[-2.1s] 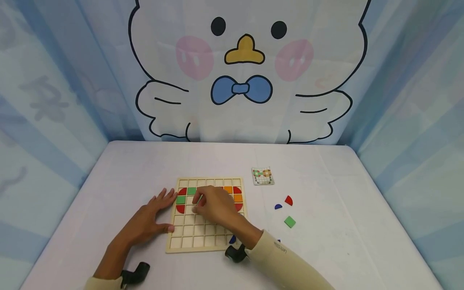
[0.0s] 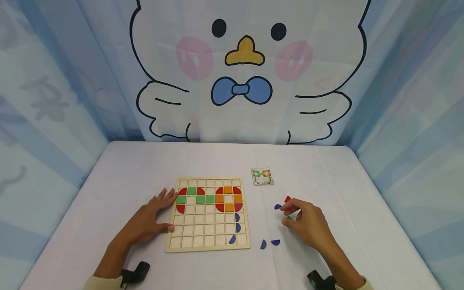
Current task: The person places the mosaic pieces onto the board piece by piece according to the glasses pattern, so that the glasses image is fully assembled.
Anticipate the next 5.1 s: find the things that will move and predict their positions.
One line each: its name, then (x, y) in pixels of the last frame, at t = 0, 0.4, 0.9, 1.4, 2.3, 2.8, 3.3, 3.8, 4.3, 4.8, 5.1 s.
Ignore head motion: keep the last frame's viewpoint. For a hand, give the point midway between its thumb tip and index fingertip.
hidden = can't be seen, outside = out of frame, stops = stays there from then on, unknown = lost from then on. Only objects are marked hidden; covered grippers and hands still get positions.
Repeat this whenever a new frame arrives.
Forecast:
green square tile: (289, 219) (289, 221) (290, 222) (276, 223) (235, 214) (213, 212) (197, 209) (190, 207) stops
right hand: (282, 215) (288, 220) (289, 223) (277, 219) (236, 211) (216, 208) (200, 207) (195, 205) (194, 206) (195, 207) (200, 205)

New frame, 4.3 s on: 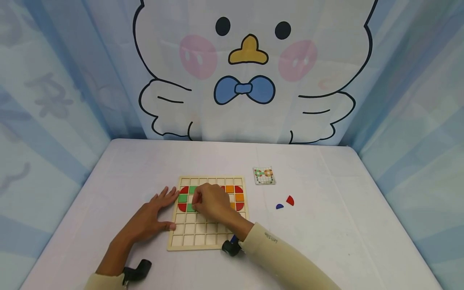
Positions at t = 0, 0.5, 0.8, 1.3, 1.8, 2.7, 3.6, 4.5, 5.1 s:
red quarter-circle tile: (290, 201) (290, 201) (290, 201) (290, 201) (290, 201) hidden (290, 199) (284, 199) (262, 198)
right hand: (195, 205) (196, 205) (201, 204) (218, 201) (238, 197) (275, 193) (288, 197) (285, 195) (264, 195)

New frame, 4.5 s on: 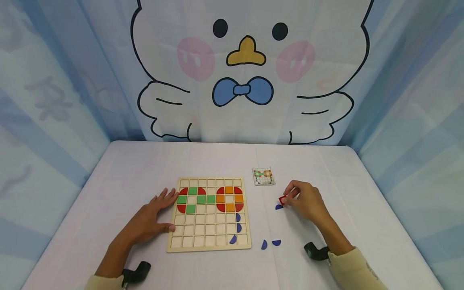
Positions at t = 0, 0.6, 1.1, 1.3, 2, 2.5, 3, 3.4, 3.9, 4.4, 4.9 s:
red quarter-circle tile: (283, 200) (261, 199) (242, 200) (235, 202) (210, 205) (201, 208) stops
right hand: (284, 196) (263, 195) (245, 198) (238, 199) (213, 202) (206, 206) (204, 206) (203, 205) (215, 204) (242, 201) (268, 200)

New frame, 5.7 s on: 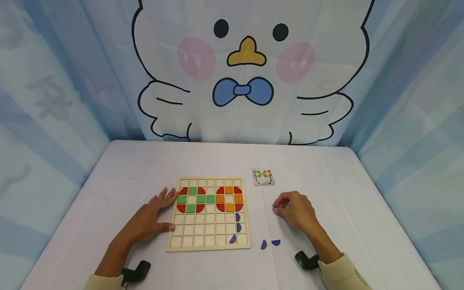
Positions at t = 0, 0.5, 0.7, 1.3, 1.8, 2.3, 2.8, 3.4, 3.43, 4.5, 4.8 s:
blue semicircle tile: (276, 208) (270, 206) (266, 205) (246, 208) (227, 208) (208, 211) (191, 214) (182, 216) stops
right hand: (275, 208) (269, 206) (264, 205) (246, 208) (228, 210) (209, 212) (192, 213) (183, 212) (183, 212) (184, 214) (191, 215)

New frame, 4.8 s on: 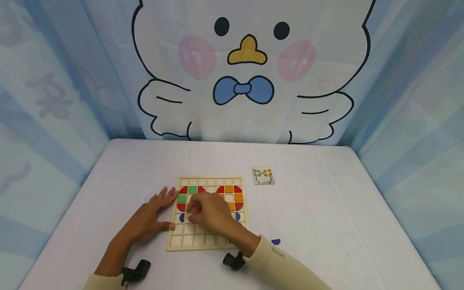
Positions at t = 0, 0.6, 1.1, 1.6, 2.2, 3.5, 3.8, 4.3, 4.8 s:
blue semicircle tile: (264, 244) (264, 244) (264, 244) (264, 244) (263, 242) (244, 233) (235, 232) (216, 227) (194, 224)
right hand: (191, 214) (214, 219) (237, 224) (256, 230) (264, 242) (244, 232) (236, 232) (215, 228) (195, 224)

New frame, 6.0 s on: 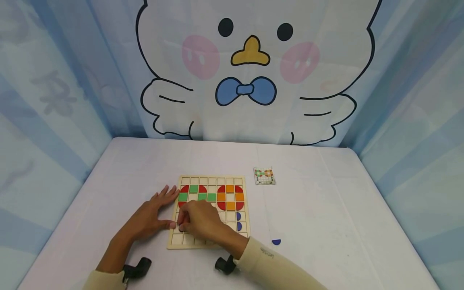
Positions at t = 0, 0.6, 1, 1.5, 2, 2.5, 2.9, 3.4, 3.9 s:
blue semicircle tile: (276, 242) (276, 242) (276, 242) (276, 242) (276, 242) (276, 242) (276, 241) (264, 240) (232, 237)
right hand: (182, 226) (183, 224) (199, 221) (232, 222) (260, 228) (275, 237) (275, 242) (263, 241) (232, 237)

